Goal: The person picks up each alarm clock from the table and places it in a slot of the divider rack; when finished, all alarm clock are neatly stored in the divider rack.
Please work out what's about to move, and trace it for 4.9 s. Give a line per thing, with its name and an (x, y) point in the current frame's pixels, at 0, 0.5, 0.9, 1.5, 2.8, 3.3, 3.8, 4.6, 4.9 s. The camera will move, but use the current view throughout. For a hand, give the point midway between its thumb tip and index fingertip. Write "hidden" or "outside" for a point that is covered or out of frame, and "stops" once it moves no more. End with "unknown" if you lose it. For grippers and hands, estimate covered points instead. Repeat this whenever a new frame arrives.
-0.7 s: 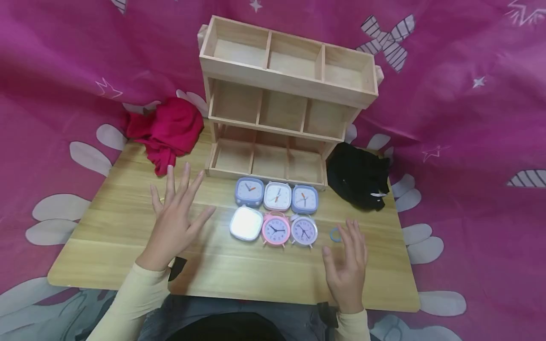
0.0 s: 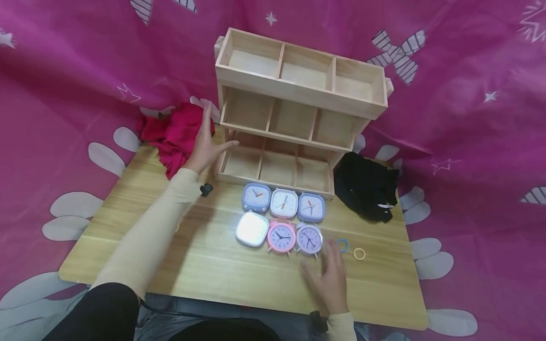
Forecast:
round lavender alarm clock: (309, 239) (309, 239) (310, 239) (314, 244) (315, 177) stops
left hand: (217, 121) (223, 110) stops
right hand: (307, 252) (302, 249) (302, 241) (304, 246) (306, 181) (303, 178) (301, 183) (299, 204) (287, 229)

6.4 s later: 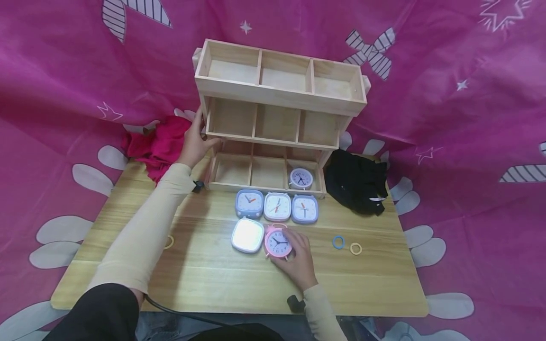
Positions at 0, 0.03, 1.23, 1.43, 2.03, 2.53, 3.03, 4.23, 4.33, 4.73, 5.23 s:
round pink alarm clock: (278, 242) (279, 243) (295, 209) (292, 200) (277, 179) (269, 174) (264, 174) stops
right hand: (270, 245) (270, 245) (287, 218) (283, 207) (269, 183) (261, 177) (255, 177) (258, 185) (258, 190) (248, 212) (244, 237)

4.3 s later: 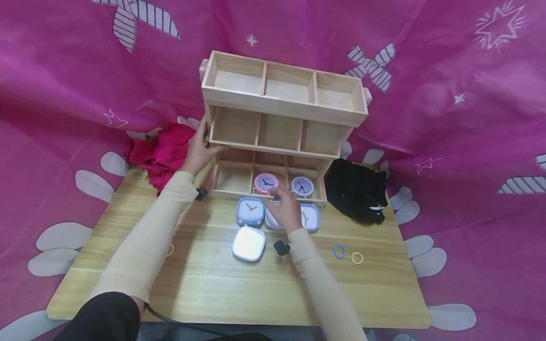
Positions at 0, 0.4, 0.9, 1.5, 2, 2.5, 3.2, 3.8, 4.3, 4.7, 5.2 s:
square white alarm clock: (248, 244) (248, 244) (249, 243) (247, 243) (247, 243) (250, 252) (253, 202) (239, 177) (232, 176) stops
right hand: (260, 197) (250, 219) (246, 244) (243, 245) (244, 246) (245, 256) (248, 208) (233, 182) (225, 181) (222, 184) (223, 187)

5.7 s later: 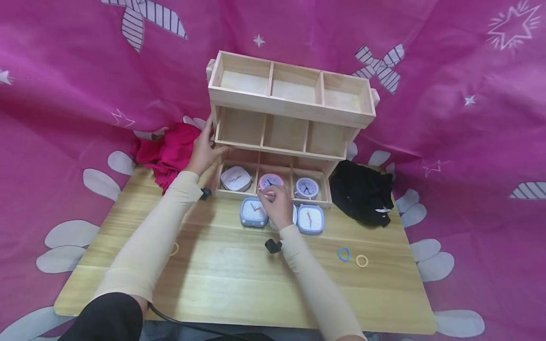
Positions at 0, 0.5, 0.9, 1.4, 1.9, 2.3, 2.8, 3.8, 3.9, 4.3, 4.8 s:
square blue alarm clock: (311, 219) (311, 219) (311, 218) (311, 219) (311, 218) (312, 219) (316, 220) (338, 170) (337, 161) (328, 141) (325, 137)
right hand: (254, 193) (290, 202) (306, 213) (306, 221) (305, 218) (305, 221) (312, 222) (337, 176) (336, 165) (323, 142) (317, 137)

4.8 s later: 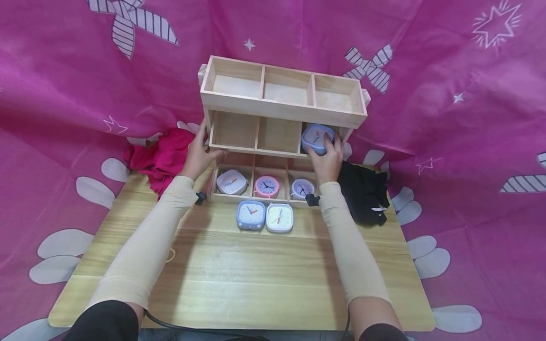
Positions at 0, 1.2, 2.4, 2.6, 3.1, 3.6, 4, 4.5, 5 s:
square white alarm clock: (280, 218) (280, 218) (278, 217) (277, 217) (276, 218) (279, 226) (286, 231) (290, 198) (289, 149)
right hand: (310, 138) (308, 159) (274, 218) (273, 218) (271, 218) (274, 228) (280, 233) (285, 200) (284, 150)

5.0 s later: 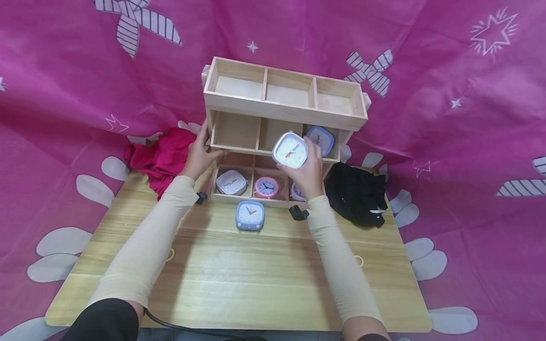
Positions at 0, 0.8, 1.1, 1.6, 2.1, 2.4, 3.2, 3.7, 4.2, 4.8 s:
square white alarm clock: (290, 151) (274, 132) stops
square blue alarm clock: (250, 215) (250, 215) (250, 215) (250, 215) (250, 215) (250, 215) (250, 214) (248, 214) (245, 222) (243, 189)
right hand: (286, 151) (271, 132) (269, 132) (270, 133) (266, 159) (257, 190) (252, 216) (244, 217) (242, 223) (242, 193)

